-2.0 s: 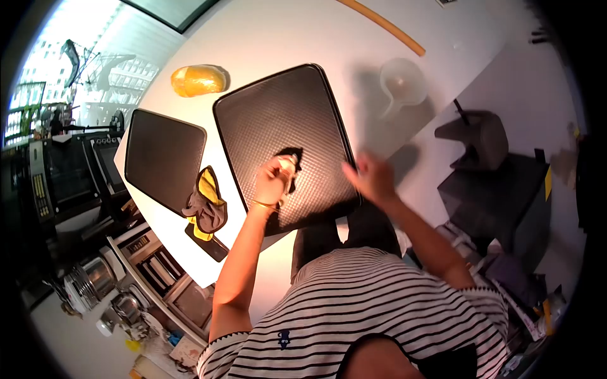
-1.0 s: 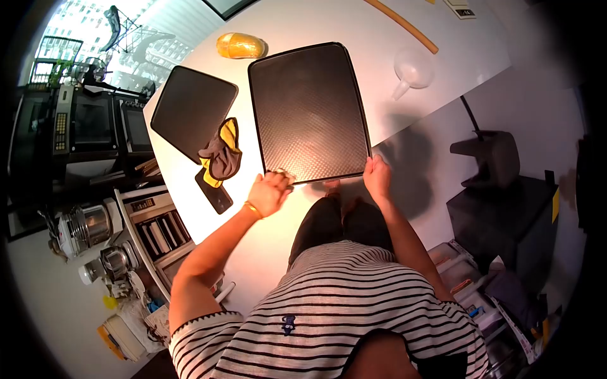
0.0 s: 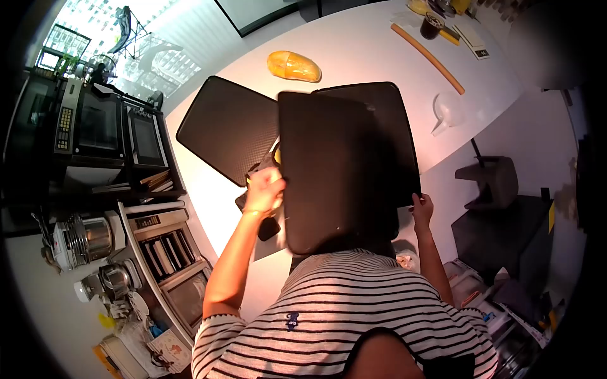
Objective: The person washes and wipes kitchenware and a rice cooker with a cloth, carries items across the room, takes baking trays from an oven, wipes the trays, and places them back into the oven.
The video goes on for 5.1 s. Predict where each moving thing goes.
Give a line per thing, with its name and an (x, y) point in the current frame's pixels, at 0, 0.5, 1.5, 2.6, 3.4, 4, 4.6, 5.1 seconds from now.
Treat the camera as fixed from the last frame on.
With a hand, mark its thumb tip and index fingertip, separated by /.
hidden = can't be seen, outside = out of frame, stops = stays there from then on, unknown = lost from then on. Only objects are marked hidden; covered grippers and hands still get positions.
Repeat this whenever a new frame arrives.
black baking tray: (337, 172) (216, 148) (214, 127) stops
black baking tray: (391, 133) (367, 151) (370, 144) (376, 145) (384, 133) (386, 137) stops
small beige wiping cloth: (252, 176) (297, 175) (363, 174) (324, 94) (418, 135) (396, 190) (356, 145) (381, 129)
left hand: (286, 183)/(274, 188) (186, 175)/(187, 181) (364, 189)/(364, 170) (326, 105)/(325, 96) (417, 148)/(421, 138) (394, 202)/(395, 196) (351, 143)/(354, 139) (348, 92)/(349, 91)
right hand: (415, 194)/(415, 196) (403, 204)/(403, 200) (426, 172)/(427, 169) (423, 178)/(426, 163) (427, 166)/(425, 158) stops

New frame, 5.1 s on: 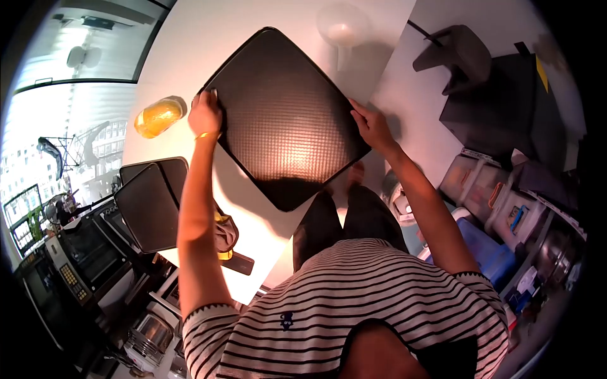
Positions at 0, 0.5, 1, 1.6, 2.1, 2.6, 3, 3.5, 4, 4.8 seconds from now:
black baking tray: (283, 118) (279, 121) (269, 154) (146, 225) (156, 209) (157, 208) (137, 213) (165, 315) (172, 301) (210, 285)
small beige wiping cloth: (271, 114) (288, 77) (254, 206) (172, 250) (176, 237) (178, 237) (160, 240) (204, 319) (205, 307) (238, 301)
gray and yellow cloth: (225, 234) (225, 234) (225, 234) (225, 234) (225, 234) (225, 234) (190, 248) (189, 342) (206, 317) (214, 279)
left hand: (213, 100)/(215, 98) (285, 96)/(284, 79) (247, 205)/(244, 203) (167, 253)/(173, 255) (170, 241)/(169, 242) (175, 241)/(177, 242) (156, 240)/(159, 241) (199, 320)/(189, 311) (199, 304)/(202, 307) (237, 300)/(235, 300)
right hand: (353, 114)/(351, 100) (352, 113)/(349, 99) (363, 143)/(360, 125) (135, 184)/(136, 180) (168, 166)/(166, 162) (162, 171)/(167, 162) (137, 178)/(133, 175) (156, 320)/(147, 310) (204, 321)/(194, 306) (219, 285)/(219, 278)

